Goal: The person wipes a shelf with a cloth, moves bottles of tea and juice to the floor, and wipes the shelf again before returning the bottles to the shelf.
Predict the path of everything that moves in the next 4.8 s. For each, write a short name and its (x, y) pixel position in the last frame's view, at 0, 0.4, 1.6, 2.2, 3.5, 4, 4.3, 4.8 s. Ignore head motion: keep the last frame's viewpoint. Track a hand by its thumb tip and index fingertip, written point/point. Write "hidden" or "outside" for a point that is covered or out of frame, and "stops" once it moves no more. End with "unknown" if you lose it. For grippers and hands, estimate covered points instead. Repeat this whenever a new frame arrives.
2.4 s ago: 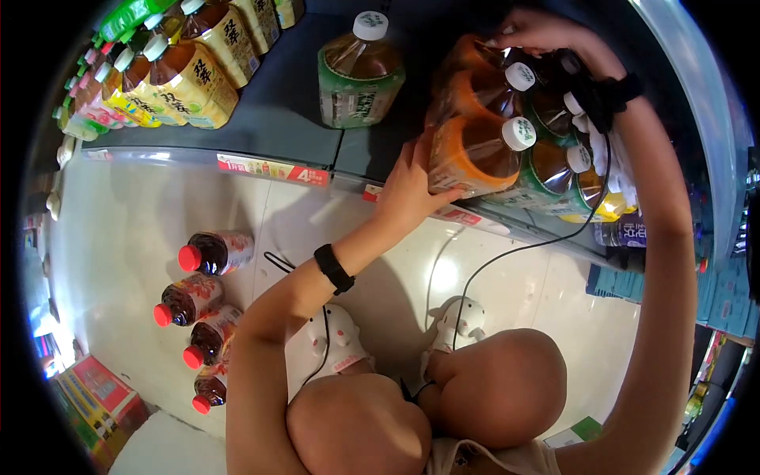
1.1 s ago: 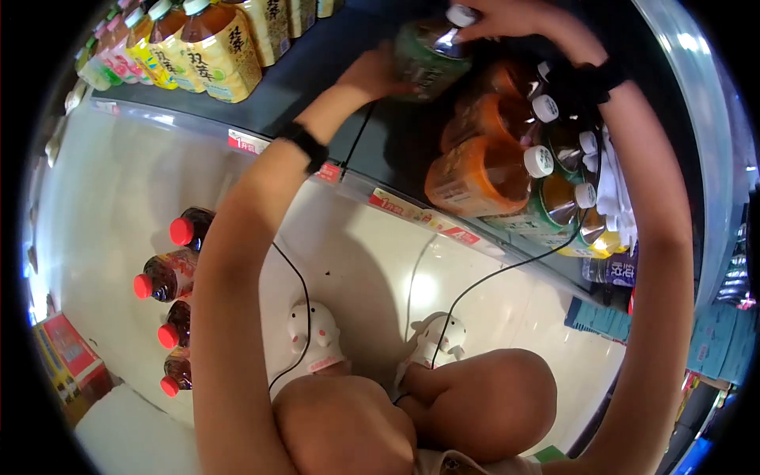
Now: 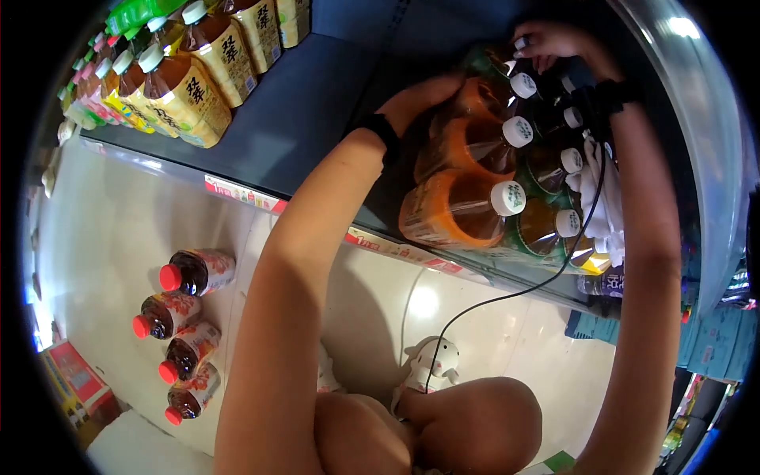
left hand: (471, 72)/(482, 87) (475, 71)/(486, 85) (486, 67)/(478, 56) (476, 68)/(480, 66) (446, 125)/(458, 118) (435, 123)/(443, 120) (454, 117)/(466, 116) (449, 131)/(457, 123)
right hand: (519, 54)/(506, 40) (513, 55)/(505, 34) (421, 240)/(410, 215) (416, 240)/(409, 215) (477, 251)/(479, 251) (439, 239)/(433, 228) (486, 263)/(491, 264) (533, 268)/(533, 265)

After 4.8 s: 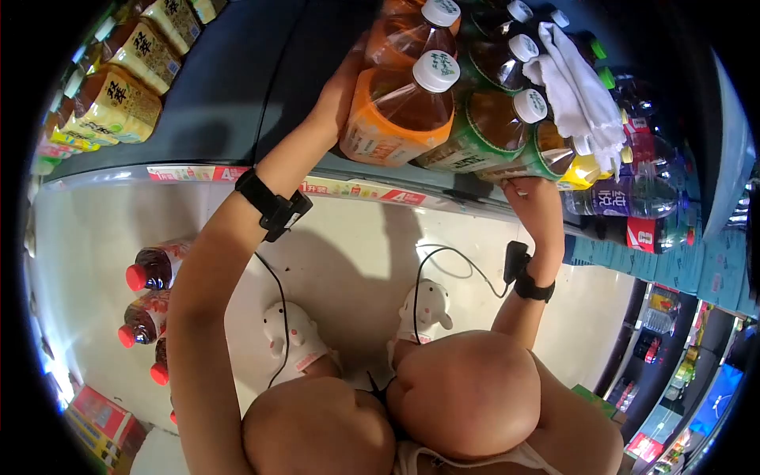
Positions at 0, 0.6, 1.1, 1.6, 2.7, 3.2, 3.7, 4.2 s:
iced tea bottle with red cap: (158, 266) (158, 266) (158, 266) (158, 266) (141, 267) (229, 140) (261, 100) (271, 79)
left hand: (364, 43)/(380, 37) (361, 47)/(380, 43) (364, 51)/(377, 43) (340, 64)/(351, 56) (111, 286)/(91, 267) (183, 108)/(186, 54) (277, 57)/(292, 10) (265, 144)/(238, 110)
right hand: (507, 185)/(508, 183) (532, 201)/(535, 197) (497, 209)/(490, 205) (378, 195)/(357, 155) (227, 281)/(174, 201) (263, 188)/(265, 120) (264, 134)/(313, 60) (278, 176)/(259, 154)

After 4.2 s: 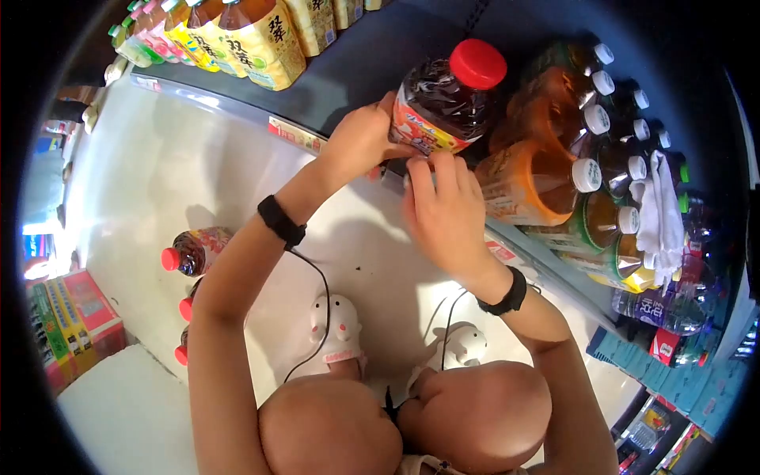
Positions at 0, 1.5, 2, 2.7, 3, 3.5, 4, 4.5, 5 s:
iced tea bottle with red cap: (442, 104) (525, 37) (517, 37) stops
iced tea bottle with red cap: (198, 251) (198, 251) (198, 251) (198, 251) (197, 260) (206, 217) (449, 112) (478, 108) (491, 103)
iced tea bottle with red cap: (190, 302) (190, 302) (190, 302) (190, 302) (207, 292) (187, 287) (251, 188) (353, 81) (300, 46)
left hand: (416, 159)/(396, 114) (519, 72)/(520, 44) (420, 23)/outside (165, 292)/(150, 285) (198, 292)/(184, 290) (171, 282)/(141, 266) (227, 116)/(159, 66) (383, 19)/outside (409, 66)/(433, 23)
right hand: (420, 194)/(413, 167) (548, 18)/outside (592, 109)/(563, 24) (199, 258)/(190, 244) (179, 269)/(164, 259) (152, 223)/(155, 183) (453, 48)/(486, 28) (486, 66)/(523, 55) (510, 69)/(502, 34)

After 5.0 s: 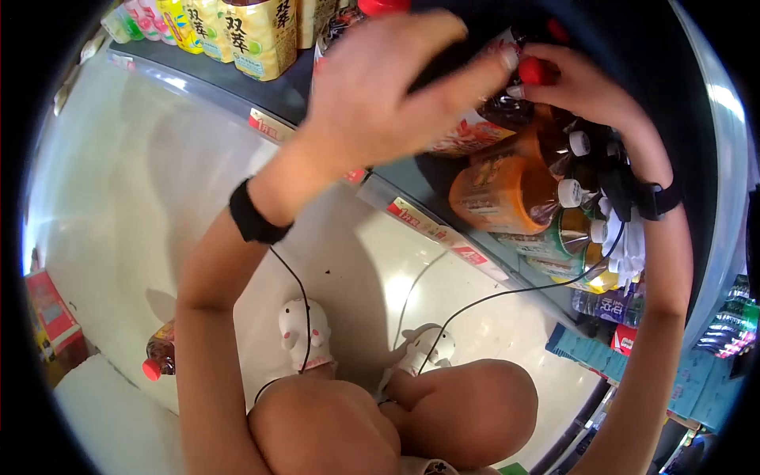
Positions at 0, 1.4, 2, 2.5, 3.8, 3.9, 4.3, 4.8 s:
iced tea bottle with red cap: (484, 119) (477, 71) stops
iced tea bottle with red cap: (344, 36) (360, 64) (442, 114) (495, 101) (486, 103) stops
iced tea bottle with red cap: (161, 351) (161, 351) (161, 351) (161, 351) (169, 335) (172, 326) (206, 307) (365, 253)
left hand: (447, 82)/(496, 53) (327, 113)/(305, 57) (420, 151)/(409, 80) (474, 143)/(467, 78) (151, 335)/(131, 322) (156, 328)/(132, 310) (187, 330)/(166, 323) (403, 257)/(509, 225)
right hand: (517, 94)/(512, 59) (414, 37)/outside (478, 98)/(472, 45) (527, 103)/(542, 67) (379, 278)/(360, 253) (368, 282)/(351, 256) (270, 327)/(227, 290) (342, 272)/(371, 153)

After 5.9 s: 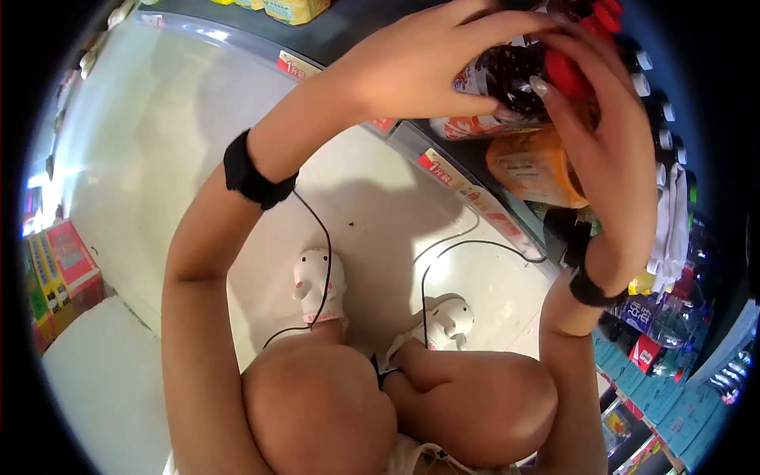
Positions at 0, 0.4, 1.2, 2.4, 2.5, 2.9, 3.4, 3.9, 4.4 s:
iced tea bottle with red cap: (505, 90) (509, 105) (526, 96) (585, 107) (540, 96) (530, 94) (531, 85) stops
white cloth: (671, 232) (671, 232) (671, 232) (671, 232) (671, 232) (670, 234) (676, 216) (443, 172) (368, 88)
left hand: (492, 100)/(544, 18) (466, 159)/(448, 76) (485, 147)/(466, 62) (499, 13)/(528, 46) (516, 15)/(546, 53) (499, 14)/(524, 45) (515, 28)/(502, 33) unknown
right hand: (554, 82)/(550, 30) (534, 82)/(566, 51) (551, 80)/(586, 48) (608, 164)/(665, 141) (632, 195)/(681, 172) (675, 255)/(712, 251) (679, 245)/(698, 245) (456, 218)/(435, 195) (382, 130)/(355, 73)

